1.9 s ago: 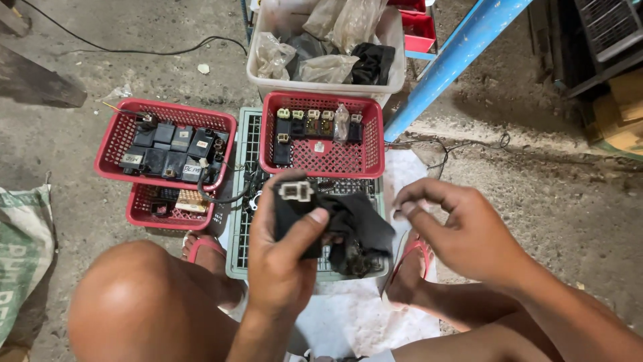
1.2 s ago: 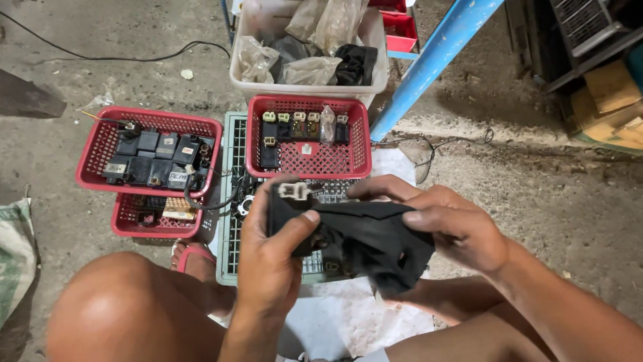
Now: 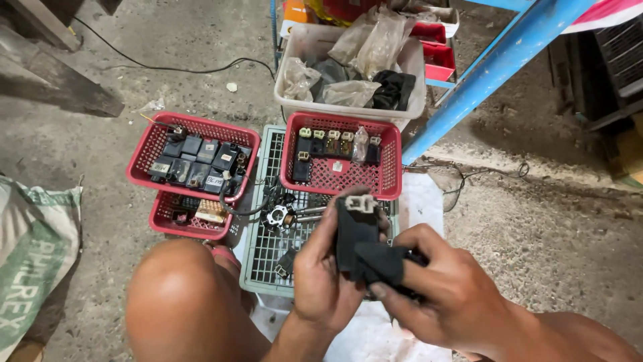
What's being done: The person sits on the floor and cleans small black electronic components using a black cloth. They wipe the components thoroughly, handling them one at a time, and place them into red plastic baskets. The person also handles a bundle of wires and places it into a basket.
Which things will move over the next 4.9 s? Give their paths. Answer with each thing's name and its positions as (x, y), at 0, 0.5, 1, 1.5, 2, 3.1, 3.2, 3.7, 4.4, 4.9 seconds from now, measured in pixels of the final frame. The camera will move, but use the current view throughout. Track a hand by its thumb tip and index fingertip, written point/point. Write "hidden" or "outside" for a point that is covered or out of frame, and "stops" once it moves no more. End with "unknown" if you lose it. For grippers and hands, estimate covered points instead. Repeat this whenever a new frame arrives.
black cloth: (382, 261) (368, 260) (360, 262) (373, 251) (379, 259) (398, 295) (407, 285) (404, 284) (427, 262) (426, 260)
black module with white connector: (358, 231) (364, 237) (360, 233) (357, 234) (357, 234) (356, 236) (356, 240) (385, 248) (389, 259) (367, 236)
left hand: (333, 210)/(367, 184) (340, 210)/(372, 193) (339, 213)/(366, 193) (328, 209)/(359, 196) (328, 210)/(357, 193) (325, 213)/(353, 188) (325, 216)/(356, 194) (349, 231)/(385, 208) (360, 231)/(397, 214) (361, 219)/(370, 194)
right hand: (382, 290)/(373, 271) (397, 287)/(394, 275) (386, 301)/(373, 271) (389, 260)/(402, 255) (384, 277)/(394, 279) (399, 305)/(395, 289) (404, 296)/(398, 284) (376, 298)/(384, 291) (397, 265)/(406, 263) (419, 260)/(414, 242)

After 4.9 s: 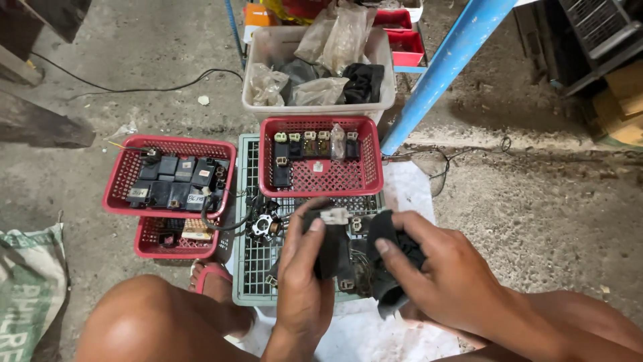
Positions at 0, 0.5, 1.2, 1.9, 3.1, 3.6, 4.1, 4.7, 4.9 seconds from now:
black cloth: (390, 256) (394, 247) (389, 247) (389, 250) (365, 179) (376, 199) (392, 196) (402, 177) (408, 177)
black module with white connector: (330, 241) (356, 258) (356, 260) (369, 253) (307, 169) (299, 176) stops
black module with pale green connector: hidden hidden hidden hidden (348, 253) (348, 253) (351, 242) (528, 261) (523, 329)
left hand: (319, 225)/(328, 198) (355, 242)/(368, 222) (362, 247)/(366, 225) (366, 278)/(368, 220) (318, 170)/(300, 150) (329, 175)/(326, 171) (332, 252)/(329, 233) (380, 271)/(375, 226) (404, 328)/(415, 264)
right hand: (383, 258)/(377, 240) (376, 259)/(377, 231) (383, 264)/(377, 229) (388, 257)/(387, 230) (376, 190)/(364, 171) (384, 205)/(376, 195) (395, 201)/(384, 190) (417, 171)/(410, 155) (420, 156)/(403, 149)

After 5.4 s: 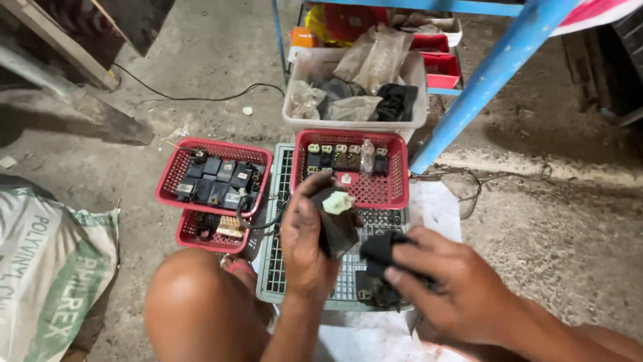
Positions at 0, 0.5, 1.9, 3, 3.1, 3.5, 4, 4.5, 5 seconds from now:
black cloth: (387, 253) (377, 257) (363, 270) (378, 218) (381, 218) (383, 224) (390, 262) (420, 222) (394, 247)
black module with pale green connector: (335, 221) (354, 223) (278, 217) (437, 212) (420, 208) (432, 191) (547, 147) (431, 149) (416, 136)
left hand: (305, 205)/(329, 173) (340, 206)/(379, 192) (313, 213)/(349, 191) (359, 155)/(379, 180) (360, 152)/(376, 171) (365, 156)/(382, 171) (360, 138)/(391, 144) (348, 132)/(383, 139) (344, 131)/(385, 140)
right hand: (396, 281)/(376, 260) (370, 282)/(378, 244) (379, 279)/(365, 273) (395, 232)/(377, 219) (396, 232)/(379, 218) (396, 233)/(374, 217) (391, 230)/(370, 207) (445, 187)/(415, 211) (393, 230)/(384, 213)

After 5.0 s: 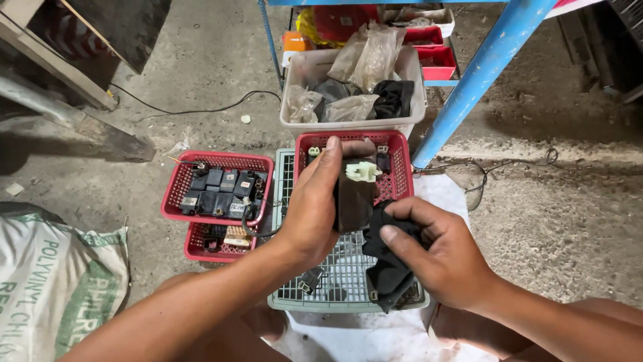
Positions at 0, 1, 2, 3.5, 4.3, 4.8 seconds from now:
black cloth: (392, 256) (379, 196) (381, 217) (378, 222) (371, 227) (384, 216)
black module with pale green connector: (356, 196) (347, 173) (372, 197) (345, 209) (345, 195) (356, 186)
left hand: (330, 144)/(373, 148) (347, 158)/(350, 146) (369, 181)/(383, 187) (335, 175)/(355, 193) (331, 163)/(351, 166) (349, 168)/(363, 159)
right hand: (389, 239)/(379, 222) (378, 219)/(371, 188) (367, 236)/(378, 229) (380, 233)/(373, 228) (373, 254)/(362, 231) (376, 239)/(378, 192)

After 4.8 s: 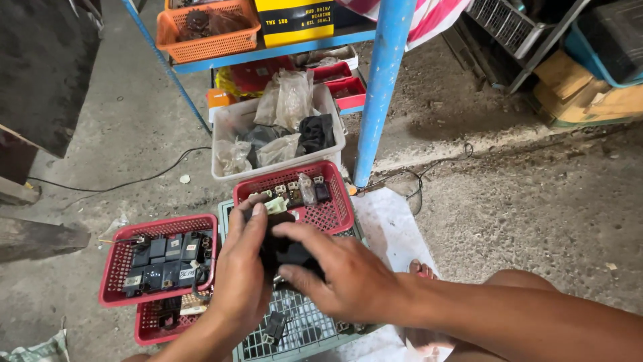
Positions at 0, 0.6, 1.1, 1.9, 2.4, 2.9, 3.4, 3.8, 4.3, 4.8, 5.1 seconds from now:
black cloth: (289, 249) (317, 280) (311, 266) (313, 296) (320, 304) (327, 327) (316, 282) (315, 287) (317, 287) (341, 281) (342, 284)
black module with pale green connector: (269, 226) (273, 221) (269, 224) (271, 254) (263, 264) (268, 255) (261, 254) (278, 260) (273, 263) (290, 233) (294, 232)
left hand: (256, 212)/(272, 199) (279, 225)/(275, 189) (284, 237)/(269, 183) (273, 220)/(270, 233) (281, 237)/(272, 250) (256, 217)/(260, 229) (240, 218)/(252, 225) (271, 228)/(270, 240) (267, 226)/(265, 237) (313, 258)/(304, 200) (314, 257)/(312, 220)
right hand: (288, 273)/(279, 230) (302, 246)/(300, 219) (305, 236)/(292, 223) (311, 251)/(310, 271) (300, 279)/(303, 297) (309, 290)/(302, 302) (310, 262)/(300, 253) (318, 264)/(312, 287) (315, 264)/(305, 277) (330, 232)/(322, 259) (328, 239)/(325, 269)

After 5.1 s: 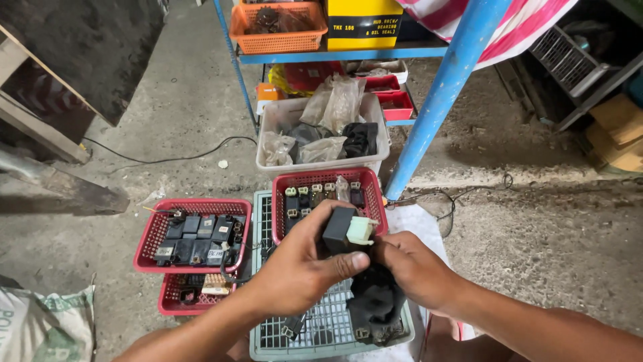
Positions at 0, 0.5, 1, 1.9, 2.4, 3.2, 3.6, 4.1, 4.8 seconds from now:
black cloth: (376, 294) (379, 282) (382, 247) (371, 279) (366, 262) (366, 260) (358, 265) (357, 250) (354, 258)
black module with pale green connector: (346, 233) (348, 227) (341, 230) (341, 222) (334, 220) (332, 224) (325, 216) (327, 221) (331, 218)
left hand: (363, 261)/(365, 225) (362, 249)/(362, 213) (355, 228)/(346, 224) (352, 213)/(348, 222) (338, 202)/(348, 222) (327, 199)/(345, 214) (318, 195)/(339, 215) (311, 191)/(339, 210) (300, 191)/(339, 205)
right hand: (369, 247)/(361, 276) (367, 254)/(379, 274) (376, 232)/(376, 226) (347, 267)/(357, 239) (352, 254)/(355, 237) (345, 252)/(348, 244) (338, 254)/(344, 244) (357, 262)/(344, 247) (335, 269)/(331, 241)

